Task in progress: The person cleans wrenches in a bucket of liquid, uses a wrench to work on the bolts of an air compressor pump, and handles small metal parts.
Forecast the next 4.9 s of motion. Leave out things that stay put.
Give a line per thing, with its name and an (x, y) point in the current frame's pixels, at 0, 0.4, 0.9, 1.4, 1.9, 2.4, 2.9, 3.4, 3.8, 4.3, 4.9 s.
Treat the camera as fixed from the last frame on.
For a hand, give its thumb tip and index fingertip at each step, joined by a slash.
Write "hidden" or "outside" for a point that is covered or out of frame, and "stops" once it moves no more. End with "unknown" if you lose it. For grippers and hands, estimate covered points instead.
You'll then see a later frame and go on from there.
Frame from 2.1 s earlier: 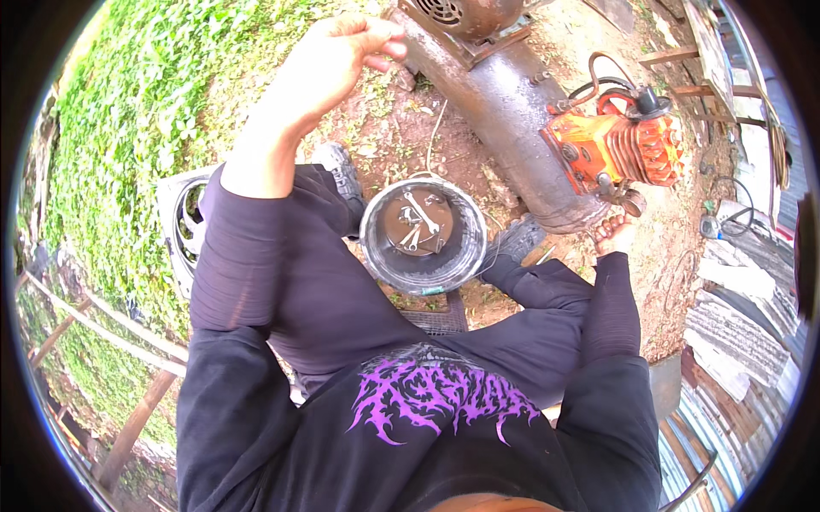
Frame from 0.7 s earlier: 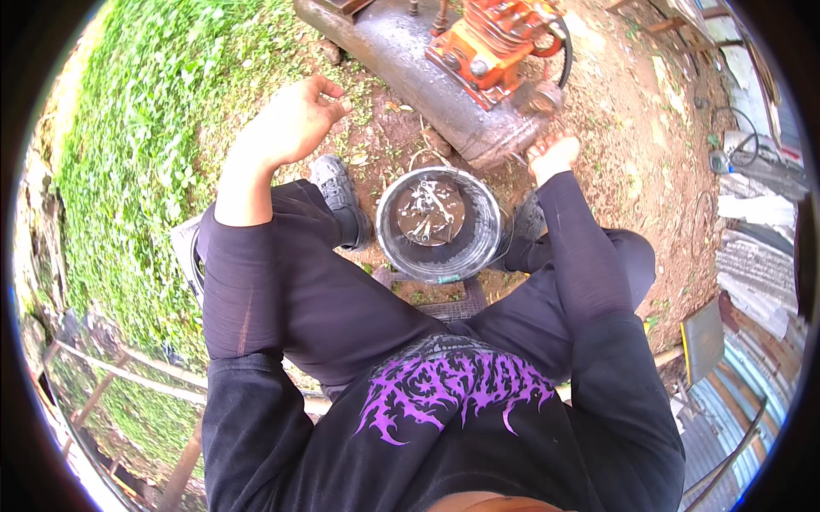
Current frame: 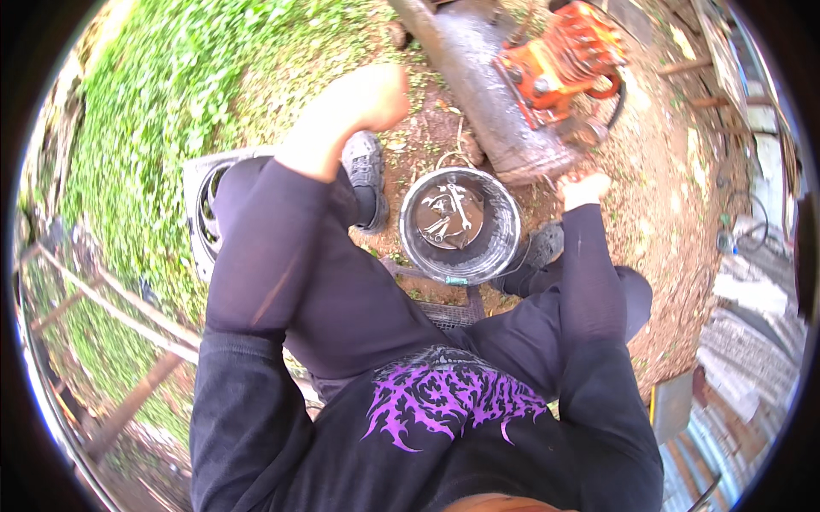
black plastic bucket: (459, 225) (459, 225) (459, 225) (459, 225) (481, 233) (522, 241) (589, 244) (627, 247) (634, 241) (643, 232) (645, 239)
white power cord: (454, 154) (439, 153) (463, 162) (458, 158) (451, 158) (456, 170) (460, 189) (443, 182) (444, 192) (438, 169) (457, 148)
left hand: (407, 100)/(399, 94) (431, 159)/(428, 159) (453, 159)/(444, 174) (437, 166)/(439, 173) (448, 162)/(442, 163) (431, 142)/(423, 146) (451, 168)/(449, 157) (490, 237)/(504, 214) (467, 257)/(466, 256) (456, 245)/(449, 240) (405, 159)/(412, 140)
right hand: (595, 170)/(591, 176) (603, 169)/(596, 177) (610, 181)/(601, 185) (564, 211)/(568, 205) (534, 248)/(544, 246) (592, 267)/(594, 259) (656, 280)/(659, 259) (680, 294)/(682, 273) (683, 291)/(685, 276) (681, 278)/(682, 263) (675, 277)/(674, 270)

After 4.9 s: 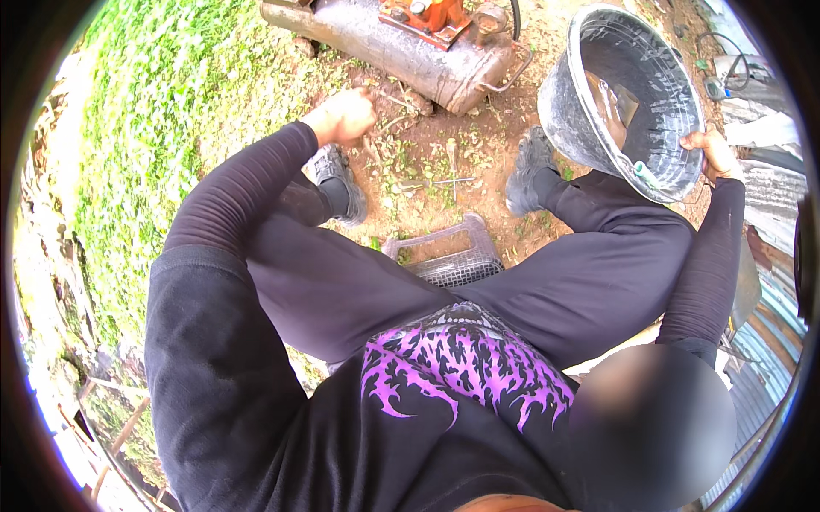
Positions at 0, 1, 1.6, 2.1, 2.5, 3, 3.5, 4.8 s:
black plastic bucket: (623, 105) (605, 111) (616, 77) (607, 67) (606, 75) (594, 66) (529, 70) (513, 70)
air compressor with orange pump: (404, 36) (404, 36) (404, 36) (405, 28) (397, 28) (340, 45) (341, 61) (345, 70)
white power cord: (391, 109) (339, 97) (371, 84) stops
left hand: (355, 143)/(354, 122) (195, 84)/(201, 93) (267, 96)/(256, 110) (550, 75)/(529, 81) (516, 106)/(493, 122) (411, 159)/(383, 176) (390, 190)/(373, 158) (366, 97)/(344, 96)
right hand: (686, 140)/(682, 133) (681, 134)/(677, 128) (673, 124)/(673, 120) (644, 110)/(644, 106) (641, 114)/(638, 110) (631, 107)/(629, 101) (581, 81)/(576, 78) (561, 42)/(557, 22)

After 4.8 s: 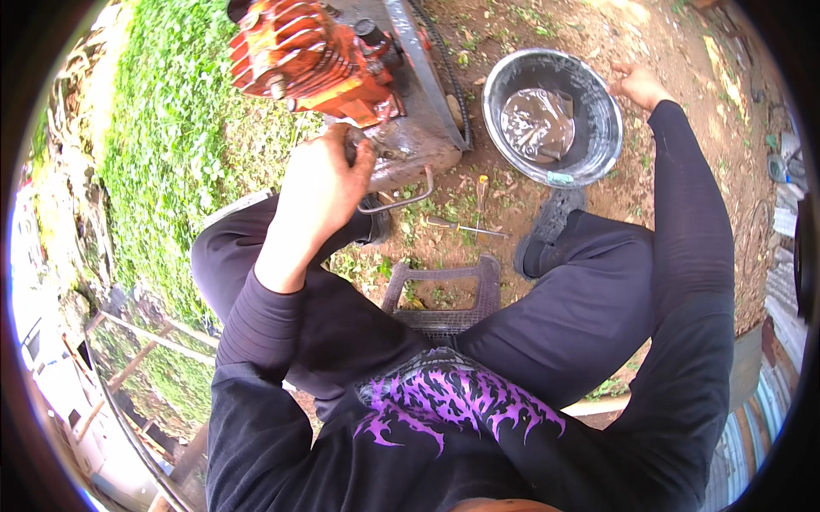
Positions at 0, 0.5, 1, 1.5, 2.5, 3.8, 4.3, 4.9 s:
left hand: (367, 145)/(350, 136) (250, 152)/(251, 130) (238, 142)/(234, 131) (247, 138)/(242, 123) (269, 119)/(264, 100) (185, 137)/(195, 134) (135, 194)/(129, 179) (122, 208)/(119, 192)
right hand: (611, 89)/(612, 64) (609, 43)/(616, 52) (499, 199)/(504, 196) (482, 187)/(489, 184) (691, 131)/(682, 129) (596, 136)/(590, 126) (598, 131)/(600, 126) (598, 133)/(600, 130)

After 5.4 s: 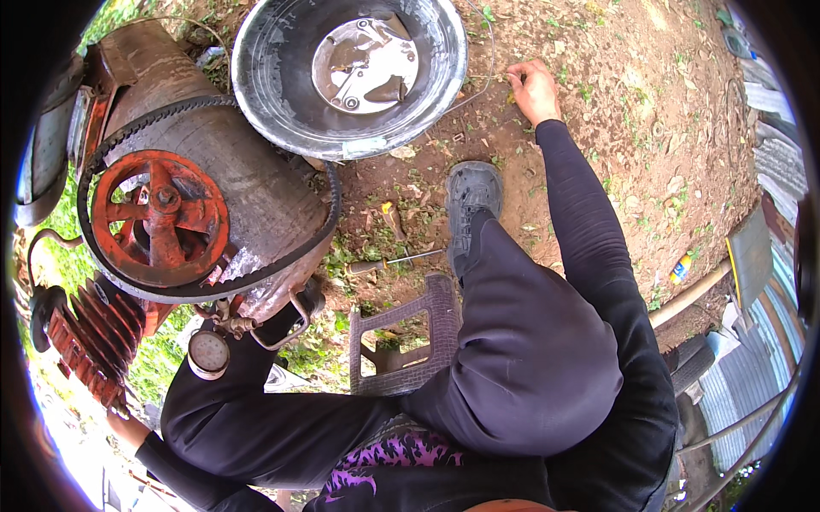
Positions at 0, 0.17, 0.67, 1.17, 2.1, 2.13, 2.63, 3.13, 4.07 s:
small metal nut: hidden hidden hidden hidden hidden hidden (511, 54) (531, 59) (271, 368)
left hand: (114, 406)/(106, 399) (115, 406)/(106, 400) (115, 405)/(106, 398) (116, 404)/(108, 398) (119, 409)/(110, 401) (119, 409)/(110, 402) (115, 407)/(108, 399) (107, 402)/(102, 392) (281, 394)/(281, 362)
right hand: (513, 75)/(511, 68) (513, 75)/(513, 69) (512, 74)/(512, 71) (511, 73)/(512, 63) (512, 72)/(514, 68) (512, 73)/(514, 68) (514, 63)/(513, 53) (533, 60)/(533, 56) (272, 366)/(272, 360)

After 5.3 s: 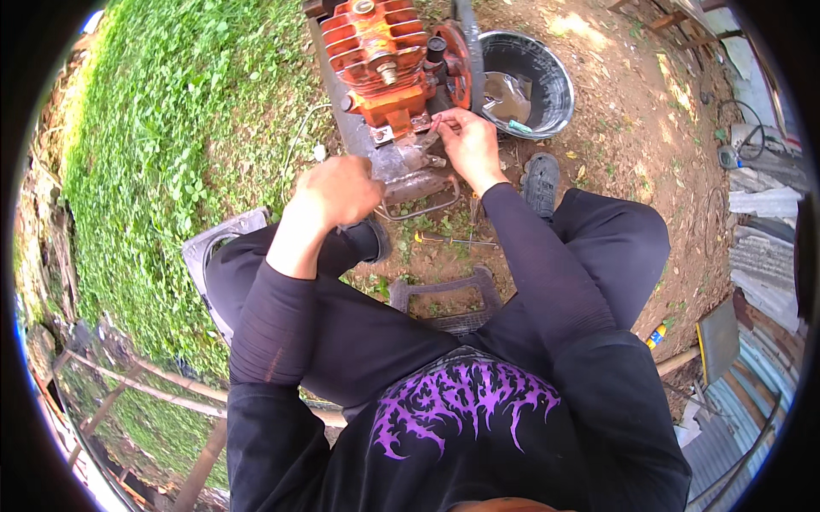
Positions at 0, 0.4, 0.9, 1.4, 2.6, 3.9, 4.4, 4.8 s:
left hand: (370, 182)/(355, 183) (323, 116)/(307, 127) (331, 123)/(313, 134) (341, 128)/(326, 130) (350, 127)/(330, 132) stops

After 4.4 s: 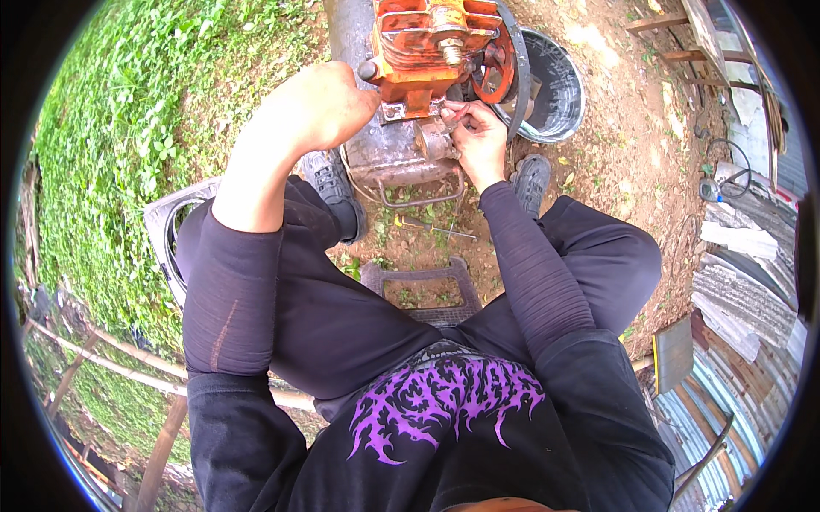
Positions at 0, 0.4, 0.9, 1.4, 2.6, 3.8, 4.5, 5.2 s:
left hand: (367, 96)/(339, 108) (374, 99)/(345, 106) (370, 94)/(341, 107) (366, 94)/(339, 104) (378, 98)/(350, 101) stops
right hand: (447, 118)/(453, 123) (443, 114)/(445, 107) (439, 113)/(444, 104) (442, 113)/(442, 102) (441, 113)/(442, 105) (445, 113)/(447, 104) (443, 117)/(446, 106) (452, 104)/(452, 100)

